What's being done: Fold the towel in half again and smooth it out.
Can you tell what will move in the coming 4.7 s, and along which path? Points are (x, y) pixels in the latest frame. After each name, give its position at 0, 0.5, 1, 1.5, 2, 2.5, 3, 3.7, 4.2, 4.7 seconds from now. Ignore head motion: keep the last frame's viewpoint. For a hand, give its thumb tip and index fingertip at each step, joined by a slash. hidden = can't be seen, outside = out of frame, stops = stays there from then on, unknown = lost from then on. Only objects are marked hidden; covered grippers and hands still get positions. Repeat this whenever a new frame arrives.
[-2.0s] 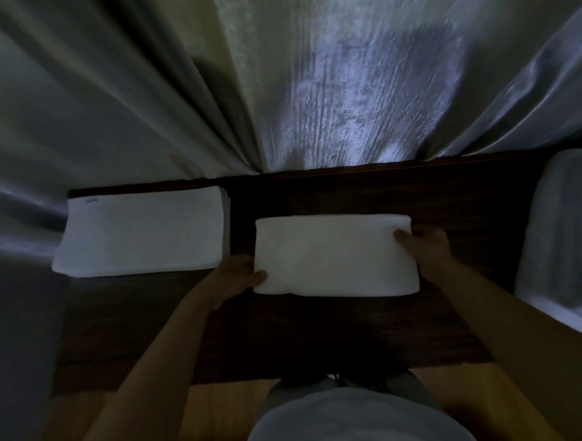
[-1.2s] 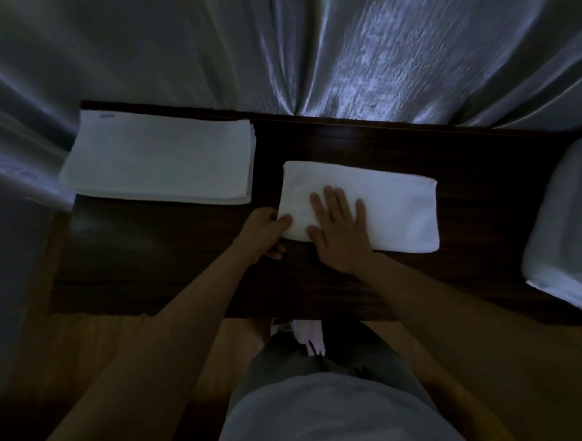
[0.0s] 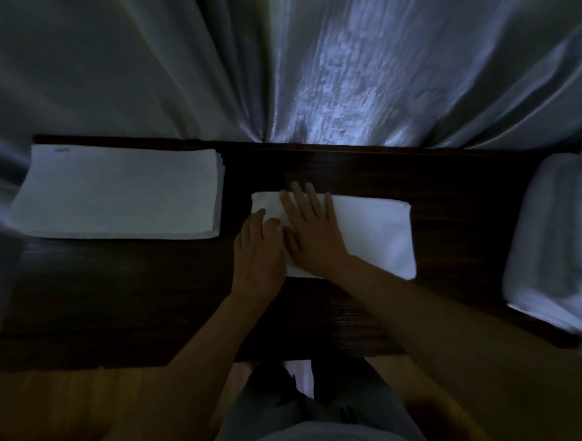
white towel: (335, 235) (330, 238) (327, 238) (331, 237) (344, 226) (322, 182) (172, 235) (103, 210) (141, 194) (146, 197)
left hand: (282, 242)/(272, 225) (331, 249)/(318, 204) (319, 237)/(301, 197) (275, 207)/(268, 189) (265, 217)/(254, 207) (115, 168)/(92, 150) outside outside (23, 139)/(19, 166) (30, 156)/(27, 170)
right hand: (286, 230)/(288, 195) (371, 247)/(380, 215) (361, 229)/(362, 199) (396, 212)/(398, 192) (440, 221)/(445, 214) (531, 167)/(506, 143) (316, 221)/(315, 203) (179, 178)/(173, 163) (199, 155)/(209, 169) (195, 163)/(217, 163)

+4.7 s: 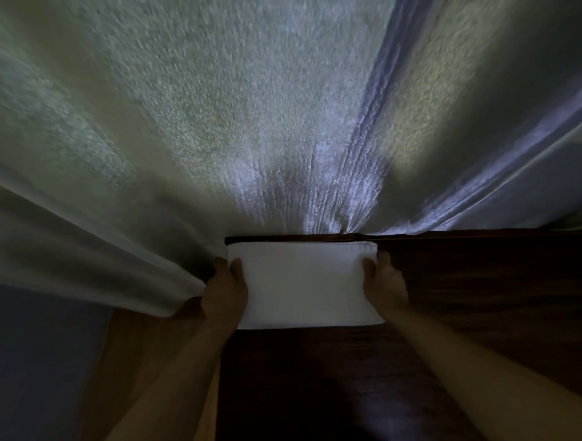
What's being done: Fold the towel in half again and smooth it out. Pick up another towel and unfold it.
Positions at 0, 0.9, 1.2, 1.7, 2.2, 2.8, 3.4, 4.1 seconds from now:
left hand: (236, 261)/(225, 271) (296, 288)/(263, 245) (298, 286)/(266, 246) (324, 294)/(306, 254) (393, 291)/(384, 251) outside outside outside
right hand: (368, 259)/(378, 255) (327, 284)/(331, 248) (326, 285)/(332, 248) (328, 289)/(335, 253) (397, 292)/(400, 253) outside outside outside

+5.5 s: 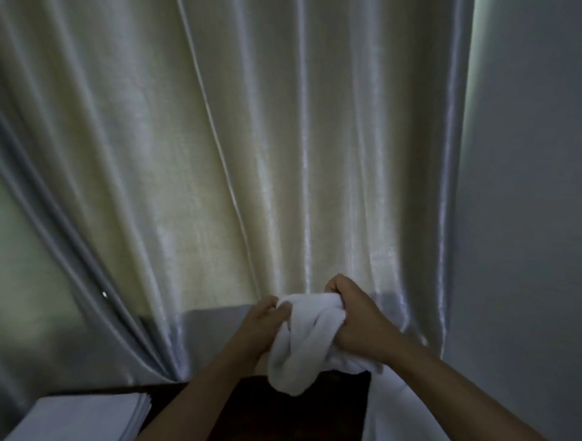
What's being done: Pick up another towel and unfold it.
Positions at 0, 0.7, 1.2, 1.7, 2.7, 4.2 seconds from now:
white towel: (307, 341) (177, 359) (156, 387) (163, 373) (155, 329) (177, 338)
left hand: (291, 307)/(290, 319) (164, 310)/(168, 300) (145, 326)/(132, 329) (150, 287)/(166, 297) (70, 242)/(71, 249) (82, 221)/(81, 236)
right hand: (320, 318)/(328, 303) (170, 320)/(186, 314) (158, 314)/(168, 315) (150, 291)/(159, 259) (216, 218)/(221, 221) (238, 202)/(241, 212)

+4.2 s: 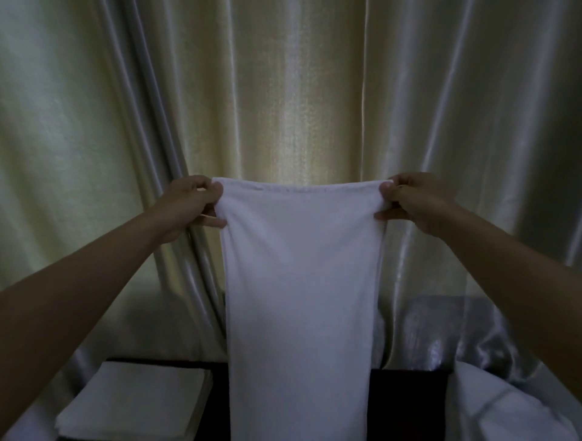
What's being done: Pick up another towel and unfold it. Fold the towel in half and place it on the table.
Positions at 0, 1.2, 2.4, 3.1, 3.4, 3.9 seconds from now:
white towel: (300, 318) outside outside (289, 429) (290, 370) (294, 352)
left hand: (224, 184)/(222, 199) (222, 406)/(217, 417) (248, 393)/(245, 401) (236, 374)/(233, 375) (230, 343)/(227, 346) (226, 306)/(216, 300)
right hand: (380, 184)/(382, 194) (356, 394)/(357, 395) (337, 405)/(345, 410) (350, 376)/(351, 369) (360, 348)/(360, 340) (374, 299)/(372, 295)

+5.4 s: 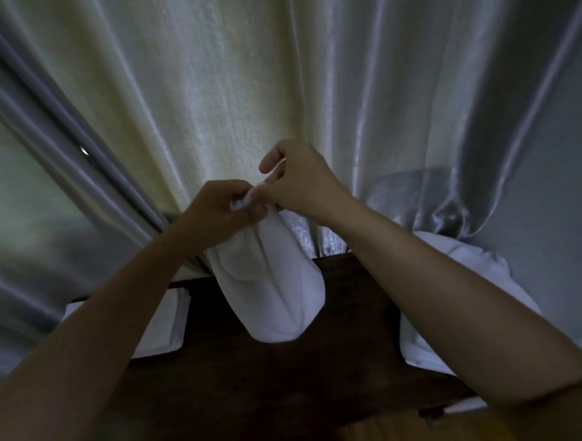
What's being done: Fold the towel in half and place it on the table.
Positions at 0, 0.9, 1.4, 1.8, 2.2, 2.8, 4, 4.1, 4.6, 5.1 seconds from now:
white towel: (268, 273) (242, 269) (221, 270) (227, 274) (216, 270) (240, 292) (252, 257) (256, 262) (255, 247) (268, 318)
left hand: (265, 207)/(249, 214) (217, 201)/(226, 199) (211, 199)/(224, 200) (208, 206)/(214, 208) (163, 201)/(171, 200) (248, 224)/(248, 228) (172, 242)/(184, 238) (176, 248)/(181, 245) (180, 232)/(175, 242) (200, 368)/(204, 363)
right hand: (250, 200)/(266, 174) (311, 311)/(310, 312) (288, 303)/(272, 293) (306, 311)/(298, 303) (299, 275)/(304, 283) (233, 221)/(234, 212) (320, 180)/(323, 181) (320, 184)/(326, 185) (323, 201)/(323, 199) (341, 327)/(341, 326)

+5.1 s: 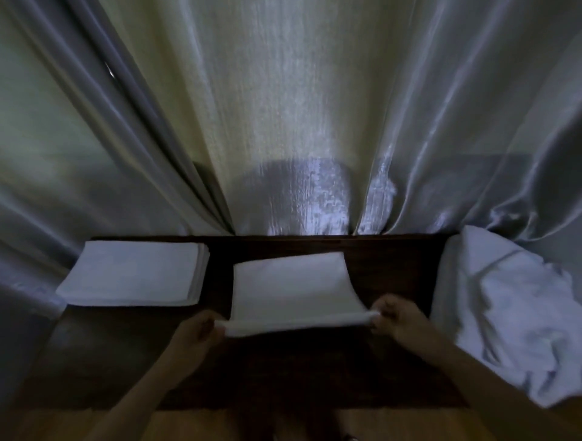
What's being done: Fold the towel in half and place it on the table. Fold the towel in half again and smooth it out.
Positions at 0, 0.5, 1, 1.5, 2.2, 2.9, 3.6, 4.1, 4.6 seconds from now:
white towel: (296, 296) (293, 333) (290, 310) (290, 311) (290, 314) stops
left hand: (219, 334)/(224, 330) (220, 367)/(221, 370) (233, 282)/(228, 289) (240, 297)/(231, 309) (229, 334)/(227, 336) (239, 312)/(230, 320) (257, 302)/(243, 290) (272, 310)/(258, 284) (245, 295)/(242, 284)
right hand: (373, 318)/(374, 317) (368, 362)/(366, 358) (343, 279)/(347, 281) (338, 285)/(342, 299) (351, 320)/(354, 327) (338, 287)/(344, 293) (318, 290)/(321, 279) (312, 305)/(316, 280) (339, 289)/(338, 279)

